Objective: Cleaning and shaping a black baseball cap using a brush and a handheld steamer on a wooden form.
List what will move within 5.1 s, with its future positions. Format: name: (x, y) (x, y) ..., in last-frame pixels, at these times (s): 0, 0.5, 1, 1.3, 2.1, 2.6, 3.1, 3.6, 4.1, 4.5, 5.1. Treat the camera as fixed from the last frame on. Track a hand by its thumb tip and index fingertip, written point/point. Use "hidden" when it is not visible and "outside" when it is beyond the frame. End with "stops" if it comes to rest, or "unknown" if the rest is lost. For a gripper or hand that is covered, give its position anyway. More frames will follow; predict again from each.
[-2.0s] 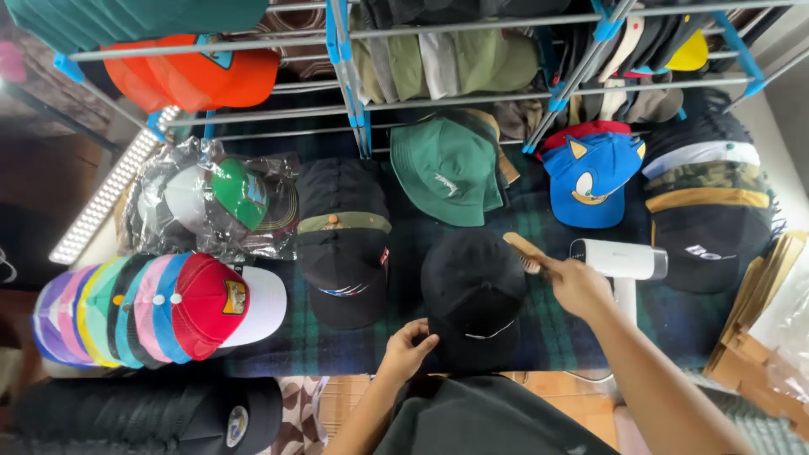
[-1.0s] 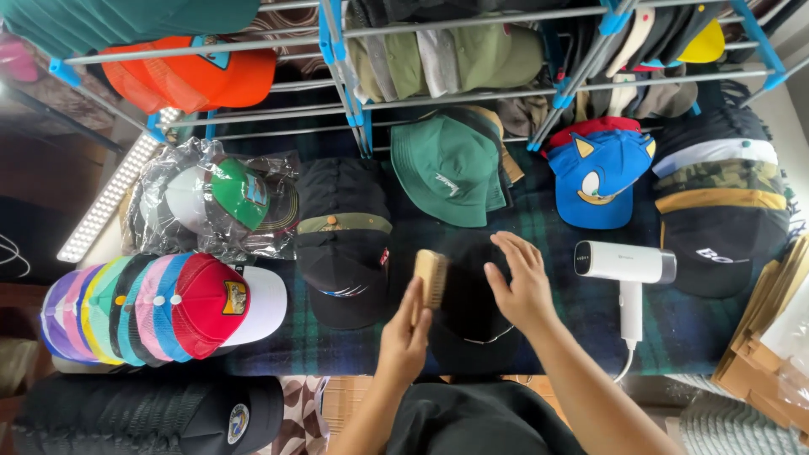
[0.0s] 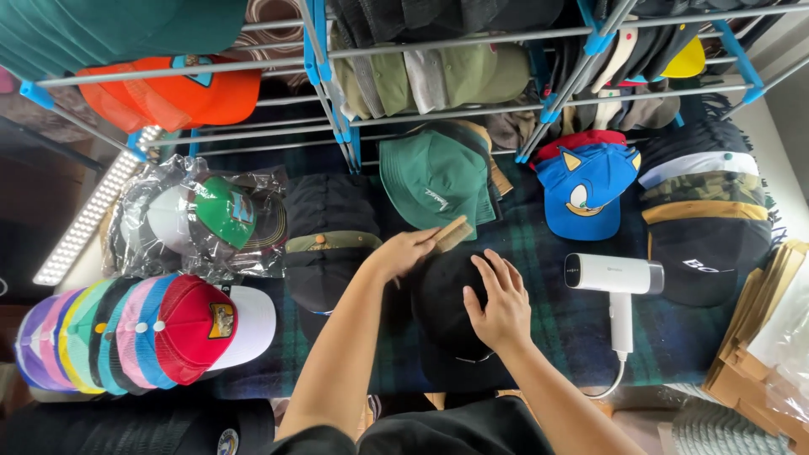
black baseball cap: (455, 310) (467, 326) (463, 333) (464, 329) (462, 329) (466, 313) (453, 339) (455, 339) (461, 337) (460, 319) (459, 321)
wooden brush: (446, 235) (410, 332) (499, 404) (508, 374) (402, 353) (434, 248) (559, 368) hidden hidden hidden hidden
left hand: (434, 242)/(440, 229) (407, 355)/(398, 330) (501, 435)/(483, 406) (485, 408)/(508, 379) (413, 386)/(401, 361) (416, 271)/(428, 246) (541, 329)/(520, 334) (530, 289)/(530, 284) (532, 281)/(529, 281) (535, 322)/(531, 330) (493, 232)/(500, 241)
right hand: (467, 290)/(475, 257) (463, 282)/(454, 255) (449, 290)/(433, 269) (447, 291)/(430, 271) (454, 283)/(438, 261) (485, 337)/(520, 299) (485, 376)/(482, 371) (483, 378)/(479, 384) (486, 377)/(483, 382) (483, 380)/(480, 379) (485, 378)/(480, 376)

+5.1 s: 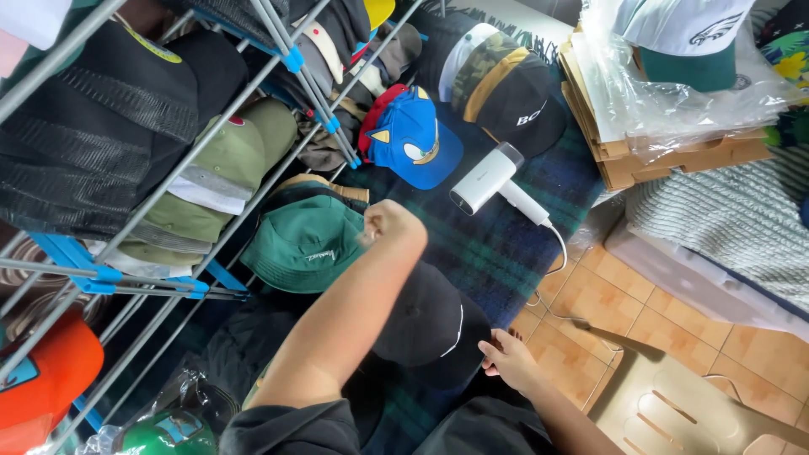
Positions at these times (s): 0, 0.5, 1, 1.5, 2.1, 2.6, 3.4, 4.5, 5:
black baseball cap: (427, 322) (422, 317) (429, 313) (422, 306) (421, 302) (421, 300) (415, 311) stops
wooden brush: hidden (363, 272) (338, 302) (395, 367) (391, 373) (447, 377) (470, 289) (460, 275) (460, 275)
left hand: (377, 244)/(387, 246) (358, 267)/(358, 274) (341, 332)/(330, 316) (407, 387)/(395, 378) (412, 392)/(391, 384) (482, 393)/(452, 387) (496, 326)/(472, 294) (406, 364)/(396, 353) (403, 364)/(393, 352)
right hand: (483, 343)/(480, 344) (483, 340)/(495, 349) (476, 311)/(472, 303) (465, 299)/(455, 298) (460, 303)/(467, 301) (464, 302)/(467, 300) (495, 303)/(472, 304) (475, 296)/(458, 263) (461, 260)/(453, 256)

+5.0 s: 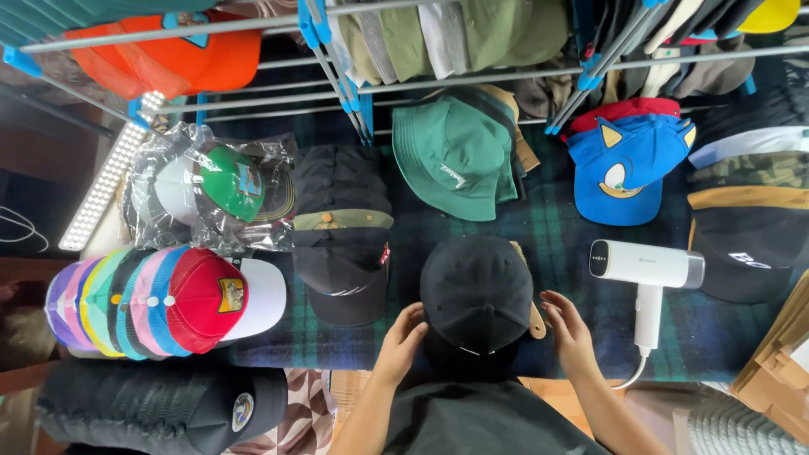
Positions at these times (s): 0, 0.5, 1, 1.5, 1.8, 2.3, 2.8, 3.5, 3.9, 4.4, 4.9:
white handheld steamer: (647, 265) (647, 265) (645, 267) (642, 272) (601, 279) (601, 288) (599, 280) (533, 207) (430, 225) (363, 274) (363, 256)
left hand: (425, 324)/(425, 305) (423, 312)/(422, 285) (432, 330)/(433, 326) (439, 330)/(445, 320) (441, 331)/(443, 326) (440, 331)/(439, 323) (440, 330)/(442, 323) (438, 329)/(444, 330) (441, 343)/(446, 340) (440, 345)/(440, 349) (430, 346)/(435, 341)
right hand: (551, 307)/(545, 294) (535, 299)/(530, 285) (633, 307)/(672, 298) (615, 327)/(623, 314) (607, 333)/(607, 316) (605, 344)/(605, 334) (607, 336)/(608, 321) (578, 258)/(570, 211) (491, 257)/(462, 210) (418, 267)/(390, 253) (426, 267)/(386, 237)

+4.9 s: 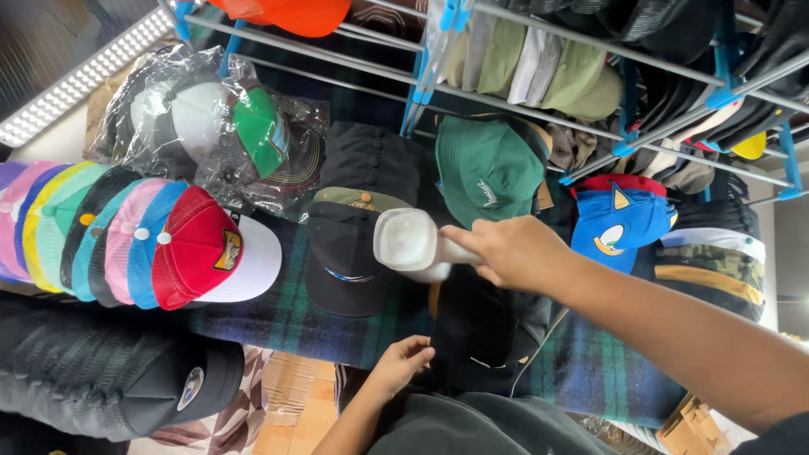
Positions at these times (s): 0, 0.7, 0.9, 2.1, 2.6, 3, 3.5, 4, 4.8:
white handheld steamer: (412, 245) (434, 289) (435, 342) (564, 371) (619, 328) (609, 252) (492, 243) (605, 250) (577, 399)
left hand: (433, 351)/(436, 347) (406, 322)/(437, 329) (404, 327)/(432, 332) (424, 355)/(454, 341) (429, 358)/(460, 342) (421, 355)/(453, 342) (411, 348)/(442, 340) (412, 346)/(440, 337) (435, 323)/(459, 332)
right hand: (477, 271)/(447, 232) (496, 312)/(472, 272) (496, 343)/(466, 315) (582, 419)/(593, 418) (622, 377)/(627, 346) (614, 301)/(617, 271) (517, 294)/(522, 243) (611, 302)/(628, 269) (563, 446)/(580, 427)

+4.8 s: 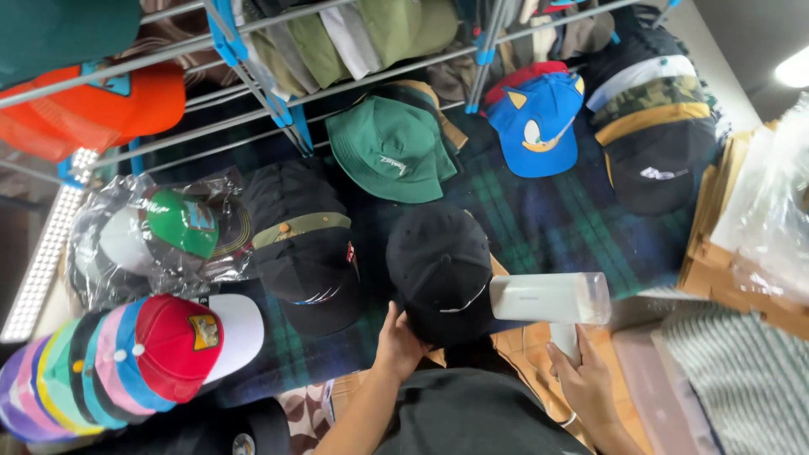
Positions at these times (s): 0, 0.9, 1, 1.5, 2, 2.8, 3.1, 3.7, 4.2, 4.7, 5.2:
white handheld steamer: (551, 300) (481, 353) (507, 351) (566, 273) (492, 176) (458, 181) (555, 201) (549, 225) (500, 187) stops
left hand: (392, 300)/(425, 295) (382, 304)/(421, 310) (380, 305)/(418, 316) (380, 298)/(416, 308) (380, 303)/(412, 309) (368, 306)/(403, 298) (367, 296)/(402, 293) (371, 291)/(402, 289) (383, 303)/(397, 299) (397, 283)/(383, 261) (397, 290)/(380, 256)
right hand: (552, 347)/(568, 322) (475, 405)/(495, 392) (495, 401)/(510, 415) (548, 319)/(561, 315) (507, 221)/(511, 193) (480, 225)/(484, 204) (551, 249)/(566, 223) (550, 259)/(546, 261) (502, 215)/(502, 218) (489, 253)/(478, 228) (493, 248)/(488, 223)

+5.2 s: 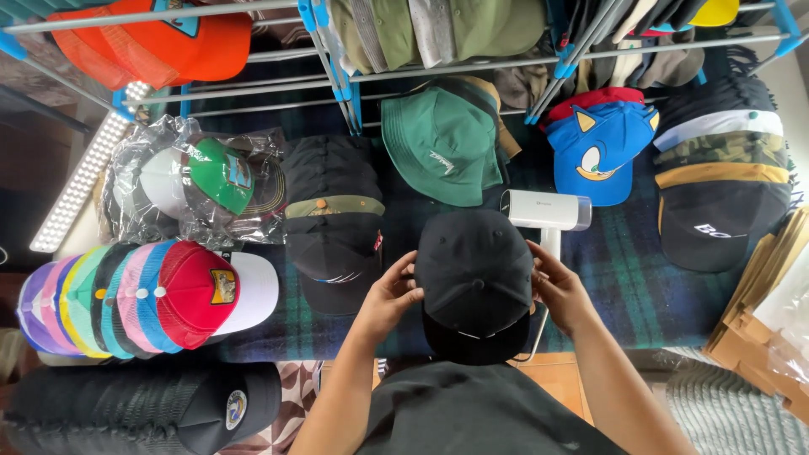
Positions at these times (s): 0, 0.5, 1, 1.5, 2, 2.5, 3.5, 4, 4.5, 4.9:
black baseball cap: (474, 283) (506, 336) (516, 370) (503, 308) (488, 295) (476, 305) (473, 295) (474, 311) (464, 317) (413, 314)
left hand: (426, 292)/(415, 253) (454, 347)/(454, 321) (455, 374)/(451, 365) (445, 317)/(442, 310) (436, 304)/(434, 303) (416, 280)/(417, 275) (473, 278)/(411, 266) (412, 275)/(417, 271) (392, 289)/(399, 311) (337, 290)/(372, 304)
right hand: (531, 272)/(530, 245) (568, 321)/(565, 302) (572, 343)/(569, 334) (549, 260)/(547, 254) (522, 241)/(515, 238) (526, 273)/(520, 270) (489, 277)/(528, 251) (535, 257)/(517, 276) (515, 296)/(497, 297) (471, 283)/(456, 274)

